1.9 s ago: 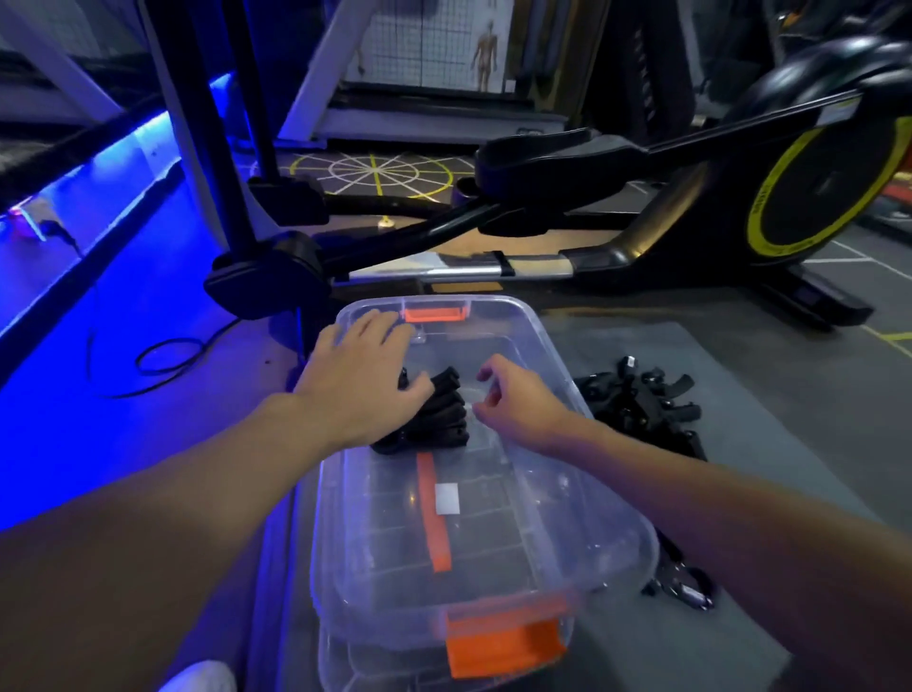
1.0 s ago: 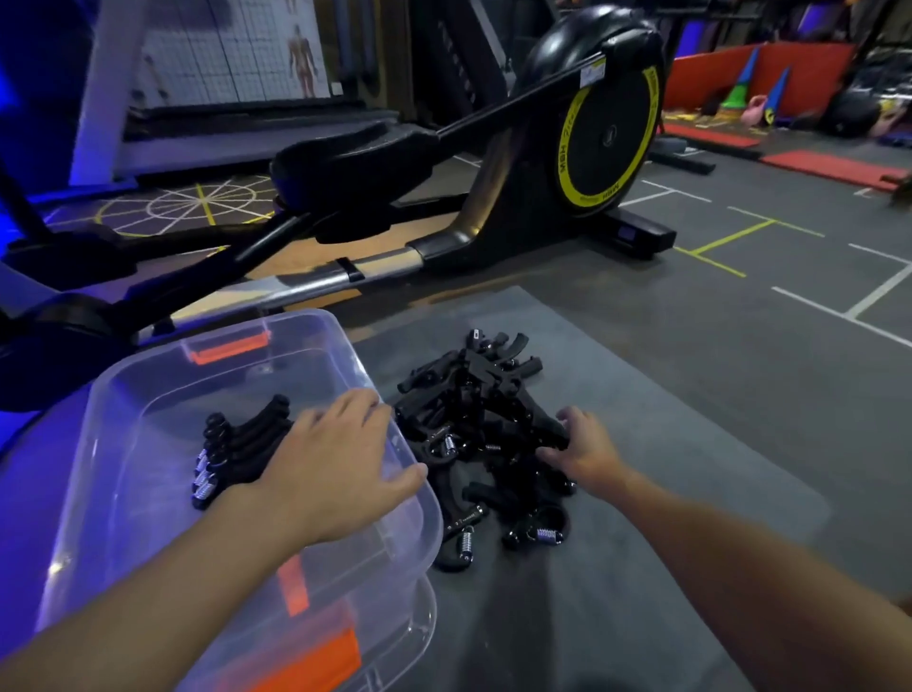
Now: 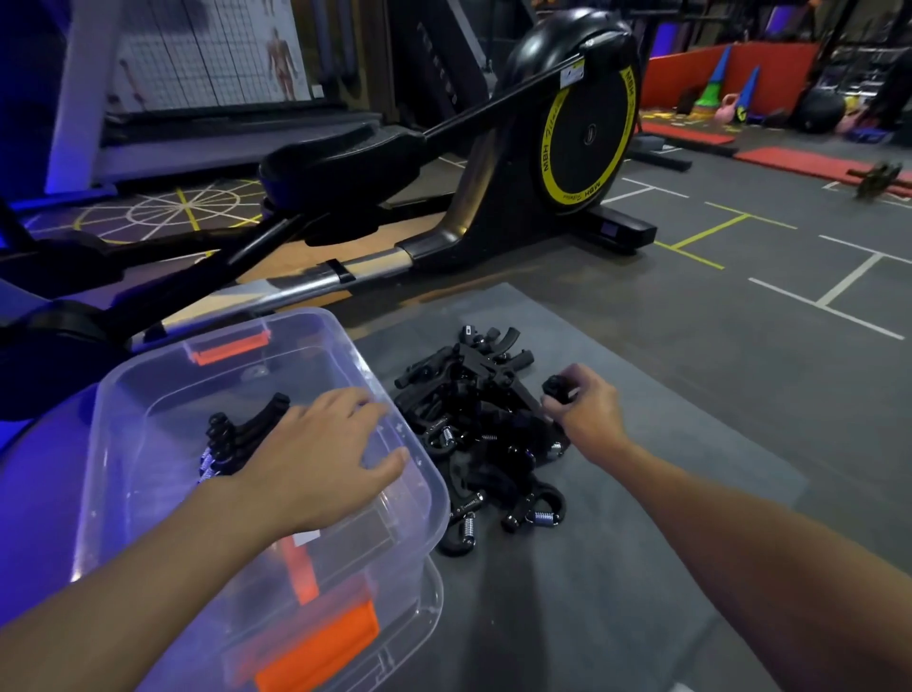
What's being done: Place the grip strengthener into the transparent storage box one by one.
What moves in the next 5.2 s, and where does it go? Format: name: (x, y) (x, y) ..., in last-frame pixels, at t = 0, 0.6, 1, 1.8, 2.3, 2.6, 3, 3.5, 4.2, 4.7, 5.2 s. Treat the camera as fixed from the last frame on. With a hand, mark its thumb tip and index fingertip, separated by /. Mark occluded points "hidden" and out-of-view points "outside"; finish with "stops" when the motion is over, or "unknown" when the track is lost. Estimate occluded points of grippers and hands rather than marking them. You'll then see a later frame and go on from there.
black grip strengthener: (549, 421) (467, 319) (280, 339) (175, 411) (163, 452) (226, 461) (228, 467) (232, 478) (240, 482) stops
left hand: (407, 447)/(396, 401) (360, 388)/(359, 341) (238, 373)/(233, 353) (159, 413)/(155, 410) (149, 467)/(139, 460) (110, 472)/(116, 430) (111, 475)/(106, 414) (116, 474)/(107, 412) (109, 475)/(106, 413) (104, 475)/(106, 413) (120, 475)/(109, 416)
right hand: (544, 401)/(554, 391) (480, 272)/(504, 272) (343, 285)/(360, 292) (222, 364)/(244, 347) (216, 407)/(234, 394) (271, 411)/(287, 407) (271, 429)/(286, 423) (278, 443)/(290, 433) (290, 464)/(295, 447) stops

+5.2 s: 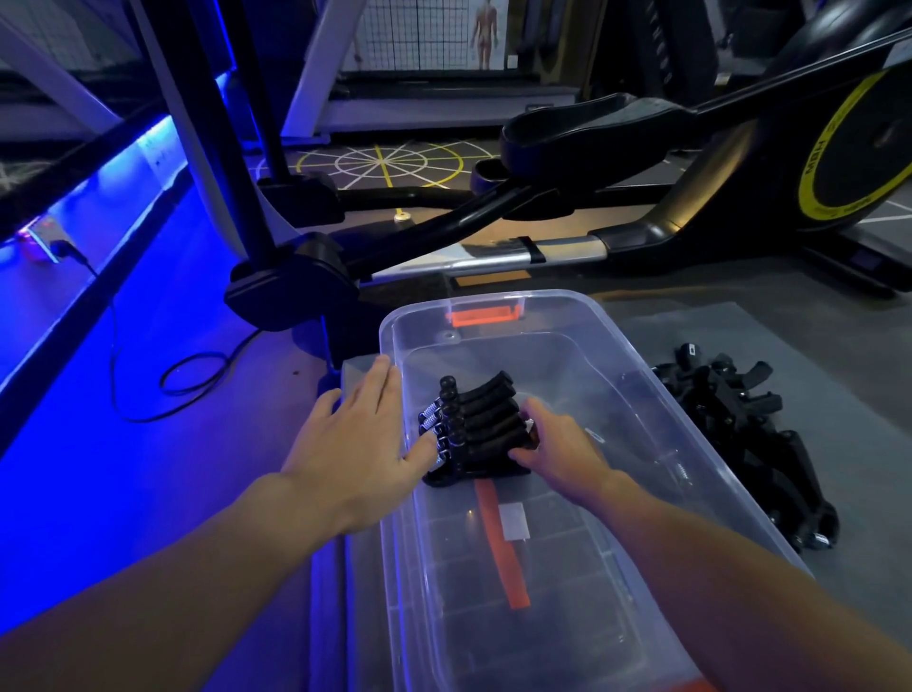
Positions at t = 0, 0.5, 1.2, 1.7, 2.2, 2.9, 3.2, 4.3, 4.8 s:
black grip strengthener: hidden hidden hidden (774, 500) (740, 485) (887, 413) (794, 403) (543, 435) (527, 436)
left hand: (428, 432)/(398, 361) (433, 445)/(401, 363) (714, 439)/(657, 383) (805, 504)/(710, 423) (794, 497)/(706, 438) (783, 442)/(746, 402) (729, 437)/(705, 365) (513, 399)/(518, 386) (493, 403)/(496, 398)
right hand: (513, 452)/(524, 428) (515, 455)/(523, 422) (768, 389)/(766, 390) (794, 499)/(815, 488) (746, 483)/(757, 462) (908, 348)/outside (853, 311)/(883, 332) (611, 422)/(598, 388) (587, 423)/(576, 393)

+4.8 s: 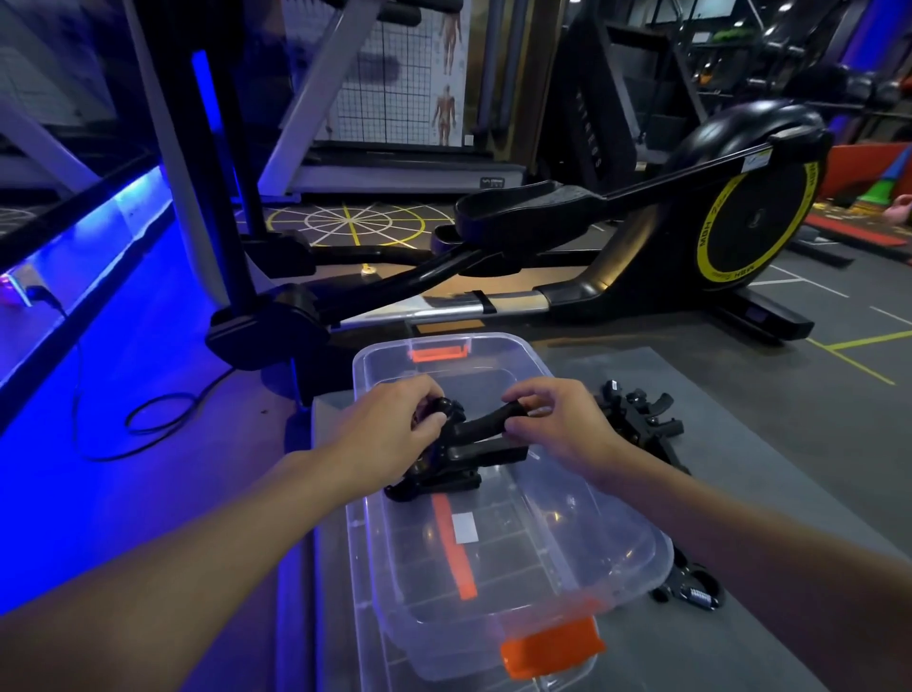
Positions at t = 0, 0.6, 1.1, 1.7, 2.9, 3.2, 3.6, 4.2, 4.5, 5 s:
black grip strengthener: (467, 435) (448, 458) (444, 476) (436, 487) (439, 487) (439, 487) (438, 487) hidden hidden hidden
black grip strengthener: (690, 582) (690, 582) (690, 582) (690, 582) (690, 582) (690, 582) (690, 582) (690, 582) (690, 582) (663, 545)
left hand: (442, 410)/(445, 407) (418, 432)/(421, 416) (396, 445)/(390, 425) (394, 445)/(392, 426) (391, 441)/(394, 429) (396, 443)/(392, 430) (394, 446)/(387, 415) (571, 433)/(559, 401) (649, 479)/(621, 439) (661, 499)/(617, 463)
right hand: (512, 427)/(503, 404) (478, 439)/(479, 427) (477, 460)/(478, 448) (467, 475)/(474, 460) (470, 480)/(478, 458) (469, 479)/(478, 459) (467, 484)/(478, 458) (611, 399)/(611, 392) (716, 513)/(715, 509) (653, 559)/(684, 545)

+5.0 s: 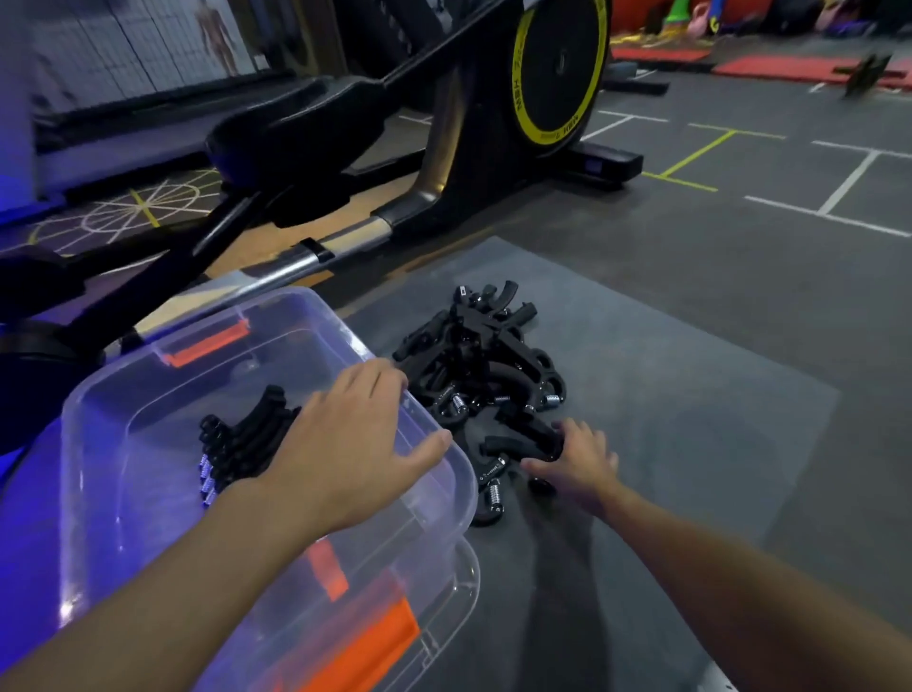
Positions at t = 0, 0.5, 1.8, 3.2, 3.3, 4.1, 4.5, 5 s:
black grip strengthener: (524, 442) (528, 448) (554, 359) (114, 415) (107, 420) (182, 501) (221, 515) (243, 519)
left hand: (446, 430)/(411, 400) (450, 432)/(414, 397) (434, 415)/(423, 374) (133, 407)/(136, 384) (129, 411)/(125, 398) (80, 507)/(94, 470) (90, 546)/(96, 475) (92, 547)/(89, 461)
right hand: (519, 459)/(549, 429) (516, 472)/(550, 432) (515, 375)/(552, 368) (220, 297)/(246, 301) (226, 313)/(252, 309) (269, 405)/(285, 421) (287, 450)/(294, 460) (297, 471)/(301, 465)

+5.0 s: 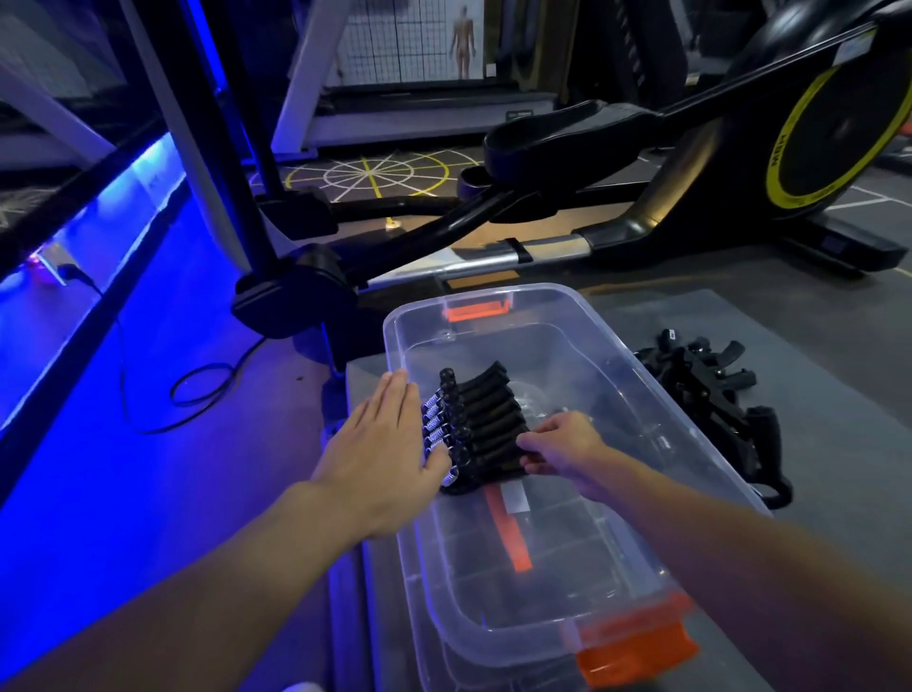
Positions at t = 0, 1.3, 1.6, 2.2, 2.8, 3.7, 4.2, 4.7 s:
black grip strengthener: (767, 457) (767, 457) (767, 457) (767, 457) (767, 457) (767, 457) (765, 455) (814, 449)
left hand: (438, 444)/(414, 375) (440, 443)/(415, 378) (439, 444)/(415, 387) (438, 444)/(415, 391) (446, 445)/(420, 401) (758, 452)/(718, 382) (777, 467)/(712, 399) (769, 450)/(741, 399)
right hand: (520, 445)/(528, 442) (525, 451)/(527, 431) (523, 450)/(520, 430) (521, 452)/(520, 435) (529, 454)/(529, 433) (810, 447)/(827, 426) (738, 425)/(744, 407) (780, 413)/(792, 403)

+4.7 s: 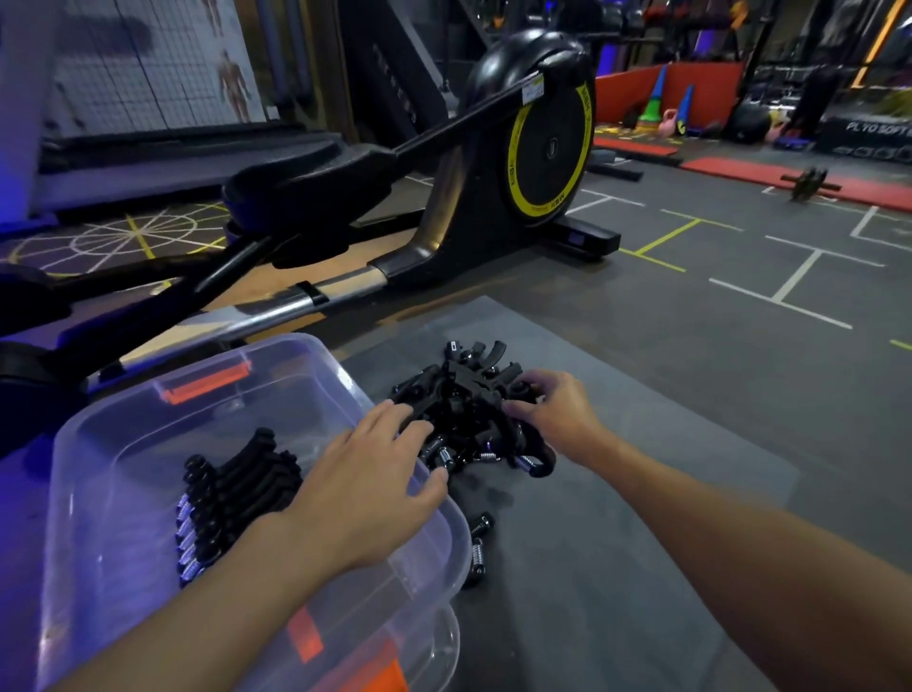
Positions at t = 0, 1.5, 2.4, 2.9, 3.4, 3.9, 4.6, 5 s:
black grip strengthener: (526, 432) (197, 518) (231, 570) (247, 573) (254, 577) stops
left hand: (451, 460)/(439, 414) (171, 507)/(176, 499) (182, 541)/(191, 548) (120, 553)/(155, 547) (116, 557)/(159, 544) (119, 558)/(164, 548) (100, 574)/(165, 542) (100, 576)/(165, 547)
right hand: (503, 406)/(509, 395) (247, 470)/(263, 437) (301, 534)/(281, 524) (301, 535)/(284, 523) (305, 544)/(292, 530) (314, 540)/(290, 513) (307, 537)/(286, 505) (304, 540)/(281, 530)

